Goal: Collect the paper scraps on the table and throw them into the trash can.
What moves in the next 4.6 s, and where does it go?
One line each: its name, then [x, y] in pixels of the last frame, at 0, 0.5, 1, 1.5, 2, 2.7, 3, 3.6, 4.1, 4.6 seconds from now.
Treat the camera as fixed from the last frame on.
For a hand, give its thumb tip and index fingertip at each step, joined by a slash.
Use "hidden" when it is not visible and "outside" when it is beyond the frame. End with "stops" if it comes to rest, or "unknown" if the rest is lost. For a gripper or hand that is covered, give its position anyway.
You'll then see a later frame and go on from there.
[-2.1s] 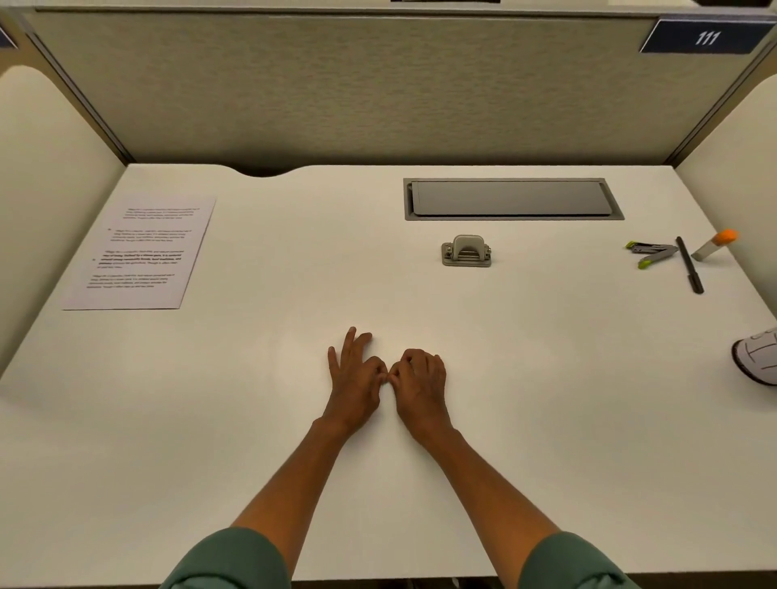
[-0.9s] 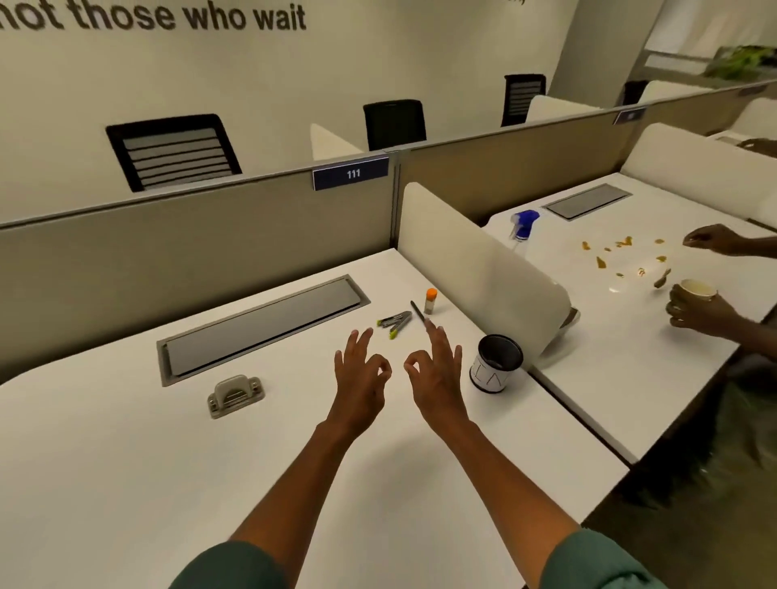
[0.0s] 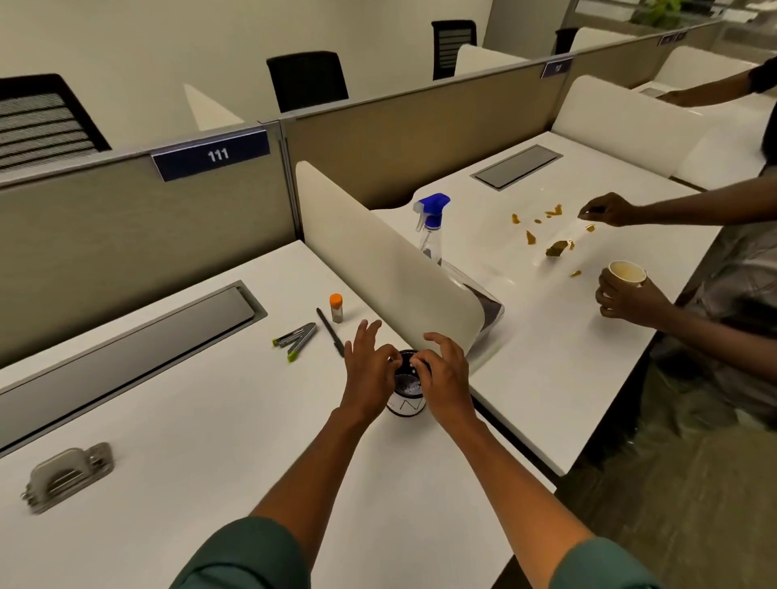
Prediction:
left hand: [393, 360]/[398, 362] [401, 367]/[395, 362] [364, 364]/[362, 352] [215, 454]/[214, 440] outside outside outside outside outside outside
right hand: [420, 359]/[417, 363] [413, 370]/[417, 367] [402, 368]/[403, 358] [273, 435]/[275, 419] outside/[117, 579] outside outside outside outside outside

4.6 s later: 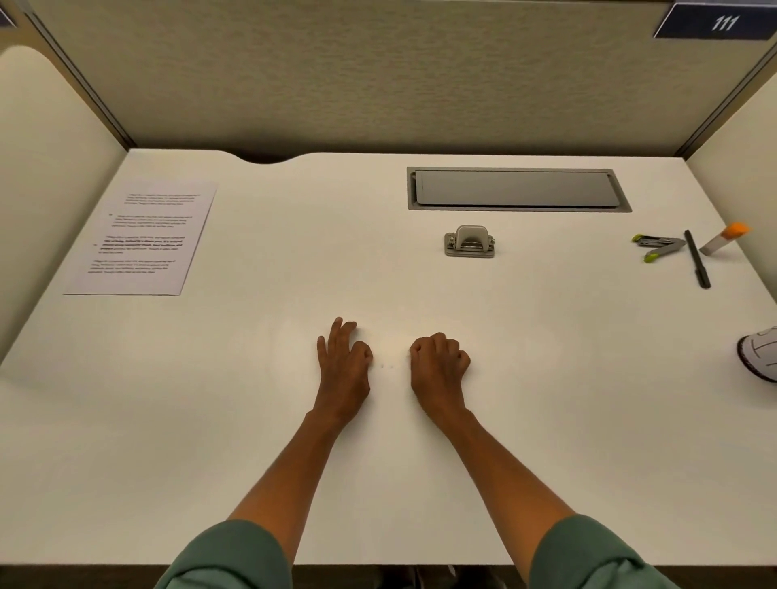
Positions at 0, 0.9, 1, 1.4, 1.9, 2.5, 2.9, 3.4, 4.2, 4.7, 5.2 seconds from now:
pinch of tiny white paper scraps: [412, 352] [624, 298] [670, 299] outside outside hidden hidden hidden hidden hidden hidden
left hand: [351, 361]/[362, 362] [564, 294]/[573, 294] [615, 293]/[624, 294] outside outside outside outside [631, 299]/[631, 258] [361, 353]/[352, 329] [363, 366]/[366, 356] [381, 362]/[382, 363]
right hand: [423, 352]/[418, 356] [639, 305]/[626, 304] [688, 305]/[675, 303] outside outside outside outside [656, 287]/[676, 261] [420, 353]/[435, 326] [395, 369]/[394, 366] [392, 365]/[399, 365]

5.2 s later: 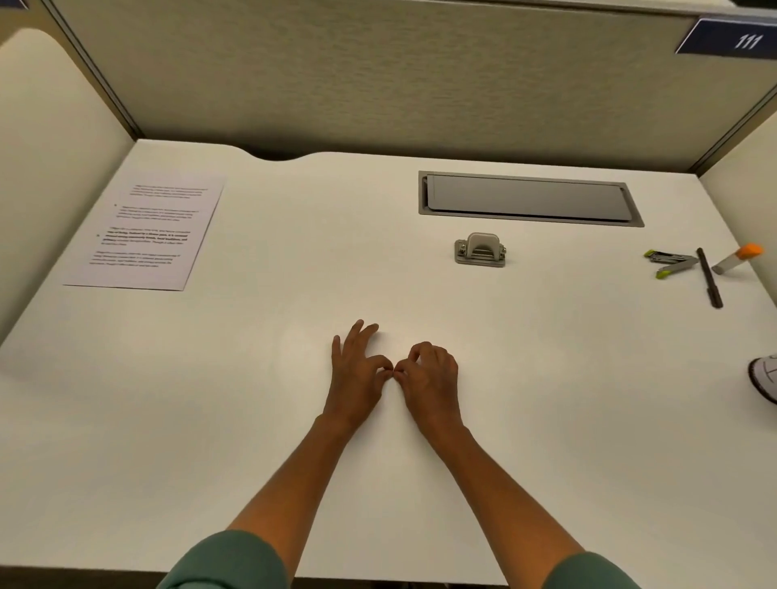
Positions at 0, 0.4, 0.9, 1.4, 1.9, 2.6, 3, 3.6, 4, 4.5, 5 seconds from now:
left hand: [387, 369]/[388, 370] [379, 369]/[382, 374] [341, 373]/[357, 372] [347, 366]/[354, 369] [354, 365]/[361, 354] [340, 364]/[350, 356] [342, 361]/[351, 353] [333, 368]/[342, 360] [336, 366]/[344, 359] [340, 361]/[347, 353] [360, 354]/[366, 349]
right hand: [398, 372]/[405, 373] [404, 371]/[407, 375] [415, 372]/[410, 372] [414, 359]/[411, 361] [402, 373]/[399, 372] [413, 365]/[406, 367] [417, 340]/[414, 342] [388, 359]/[387, 353] [387, 354]/[386, 358] [390, 348]/[390, 356] [360, 345]/[355, 348]

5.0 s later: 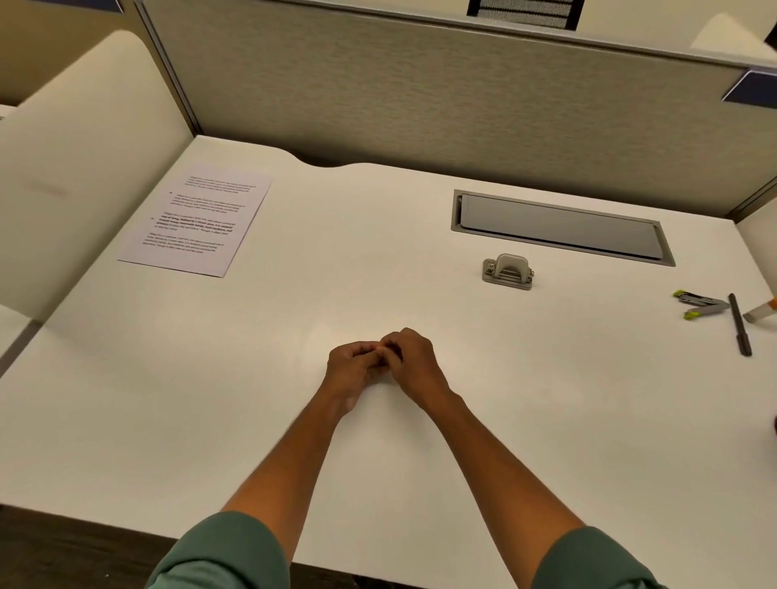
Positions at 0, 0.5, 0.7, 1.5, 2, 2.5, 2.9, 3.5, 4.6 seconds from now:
small bunch of white paper bits: hidden [371, 361] [369, 360] [338, 359] [335, 363] [337, 362] [353, 363] [437, 369] [639, 385]
left hand: [383, 356]/[389, 353] [366, 350]/[382, 348] [357, 332]/[387, 348] [314, 333]/[351, 348] [309, 336]/[350, 352] [309, 336]/[351, 354] [327, 334]/[367, 355] [426, 338]/[455, 361] [633, 353]/[653, 386]
right hand: [385, 347]/[379, 350] [388, 348]/[377, 353] [384, 351]/[383, 348] [392, 381]/[393, 376] [392, 370]/[391, 373] [399, 371]/[395, 371] [403, 343]/[397, 347] [449, 363]/[448, 362] [761, 445]/[763, 432]

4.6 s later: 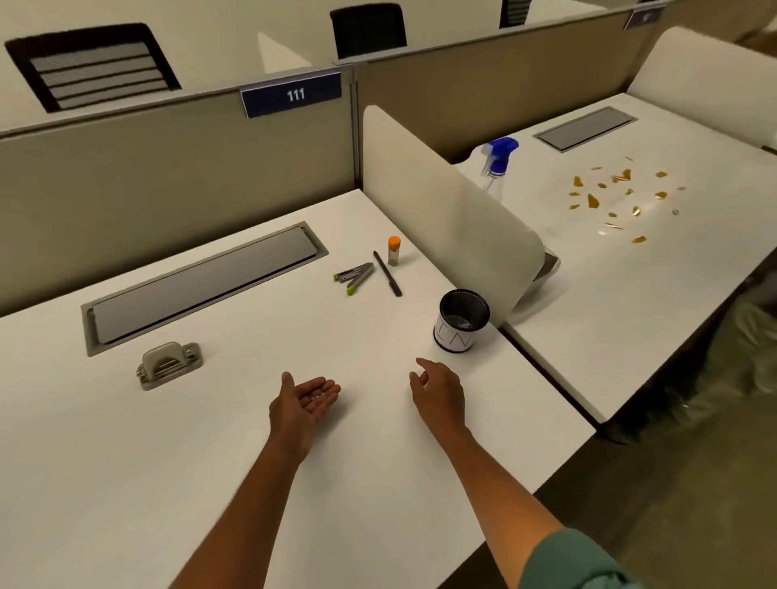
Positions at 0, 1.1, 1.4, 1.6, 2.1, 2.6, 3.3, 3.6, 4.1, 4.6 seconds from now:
small bunch of white paper bits: [313, 397] [338, 369] [325, 373] [319, 377] [309, 381] [306, 381] [329, 378] [341, 368] [417, 310] hidden
left hand: [290, 375]/[326, 387] [315, 347]/[348, 359] [300, 352]/[335, 364] [295, 357]/[330, 368] [285, 361]/[320, 371] [282, 360]/[318, 371] [300, 355]/[339, 363] [314, 345]/[353, 355] [394, 286]/[429, 298] [441, 266]/[457, 280]
right hand: [416, 374]/[418, 359] [413, 345]/[412, 349] [410, 353]/[412, 357] [413, 347]/[413, 352] [412, 351]/[411, 355] [410, 353]/[408, 356] [343, 361]/[341, 365] [360, 350]/[359, 348] [469, 274]/[465, 271] [512, 274]/[508, 265]

